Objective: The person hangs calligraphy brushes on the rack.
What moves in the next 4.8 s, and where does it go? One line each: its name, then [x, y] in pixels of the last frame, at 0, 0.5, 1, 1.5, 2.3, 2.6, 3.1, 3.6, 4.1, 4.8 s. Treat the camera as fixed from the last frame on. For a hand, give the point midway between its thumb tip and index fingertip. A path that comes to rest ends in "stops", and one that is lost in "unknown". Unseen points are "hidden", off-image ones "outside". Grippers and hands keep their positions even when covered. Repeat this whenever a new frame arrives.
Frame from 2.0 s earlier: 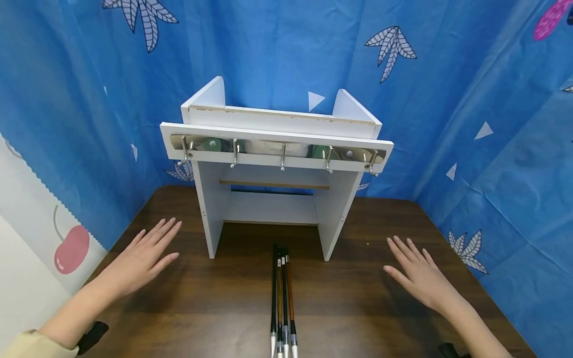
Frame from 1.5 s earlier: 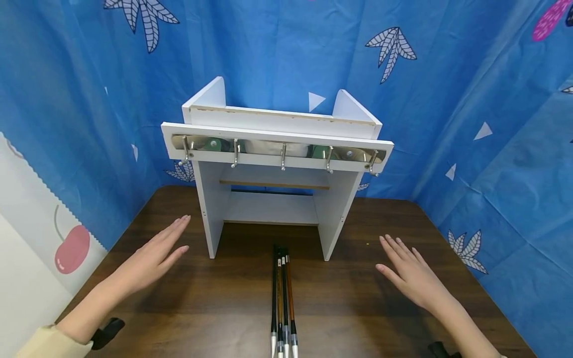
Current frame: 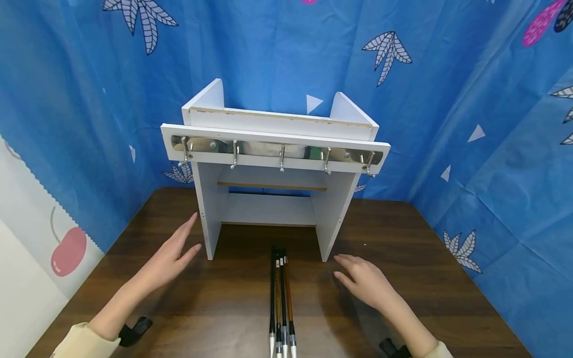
reddish-brown calligraphy brush: [290, 303] [290, 303] [290, 303] [290, 303] [290, 305] [293, 305] [301, 304] [307, 305] [311, 304] [315, 298]
right hand: [336, 270] [319, 273] [300, 279] [291, 284] [286, 285] [289, 285] [293, 286] [298, 287] [303, 283] [309, 278]

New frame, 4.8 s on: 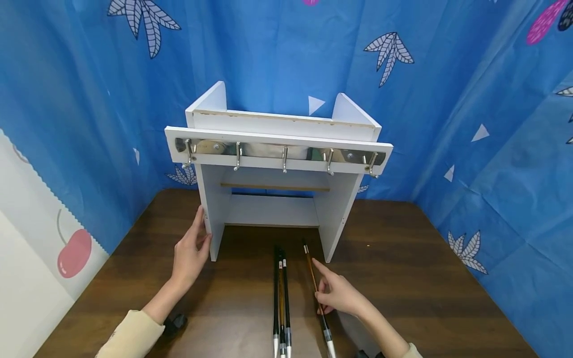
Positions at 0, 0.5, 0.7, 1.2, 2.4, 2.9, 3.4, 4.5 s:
reddish-brown calligraphy brush: [319, 299] [319, 298] [319, 296] [319, 293] [318, 290] [318, 288] [319, 283] [326, 272]
right hand: [312, 279] [314, 282] [315, 279] [315, 277] [315, 274] [315, 274] [317, 272] [326, 262]

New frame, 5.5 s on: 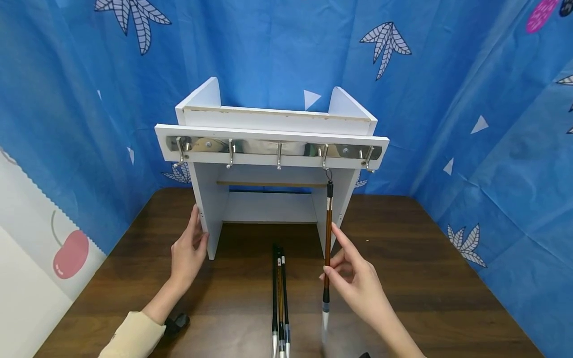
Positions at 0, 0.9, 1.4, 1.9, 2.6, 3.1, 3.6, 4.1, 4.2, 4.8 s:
reddish-brown calligraphy brush: [328, 256] [325, 248] [338, 256] [332, 256] [323, 246] [320, 239] [315, 236] [314, 218] stops
right hand: [328, 251] [327, 244] [329, 244] [326, 241] [321, 241] [318, 242] stops

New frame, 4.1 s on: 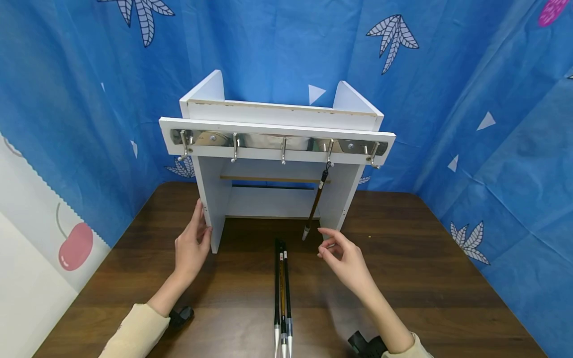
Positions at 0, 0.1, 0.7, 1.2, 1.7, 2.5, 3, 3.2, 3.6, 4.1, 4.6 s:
black calligraphy brush: [287, 299] [287, 299] [287, 299] [287, 299] [287, 299] [287, 299] [287, 299] [289, 301] [295, 302] [304, 303] [310, 305]
right hand: [319, 242] [319, 243] [318, 242] [318, 240] [308, 255] [288, 278] [285, 284] [285, 285] [288, 285] [297, 289] [300, 288]

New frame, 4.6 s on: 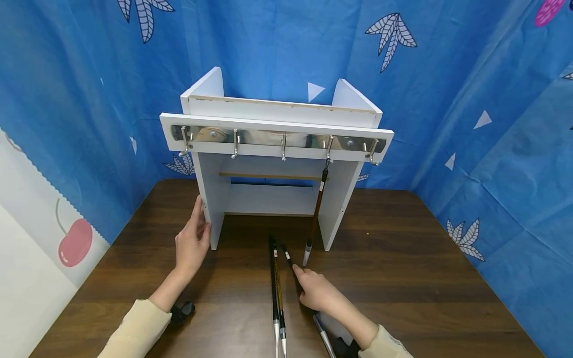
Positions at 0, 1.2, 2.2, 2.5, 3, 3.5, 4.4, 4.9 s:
black calligraphy brush: [308, 299] [314, 301] [320, 292] [321, 290] [321, 288] [321, 284] [331, 260] [343, 247]
right hand: [298, 284] [304, 285] [311, 278] [313, 276] [314, 274] [315, 271] [330, 254] [344, 244]

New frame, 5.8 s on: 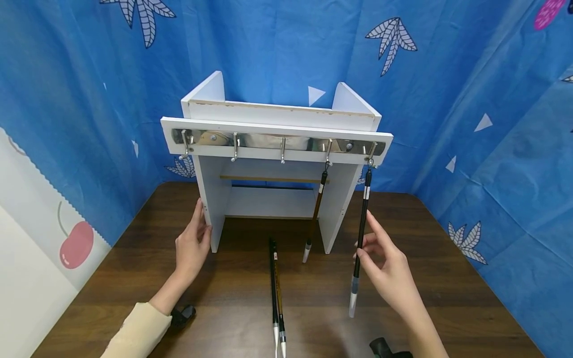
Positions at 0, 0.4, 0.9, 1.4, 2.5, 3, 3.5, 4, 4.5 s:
black calligraphy brush: [361, 242] [362, 244] [363, 245] [364, 245] [360, 242] [359, 238] [356, 234] stops

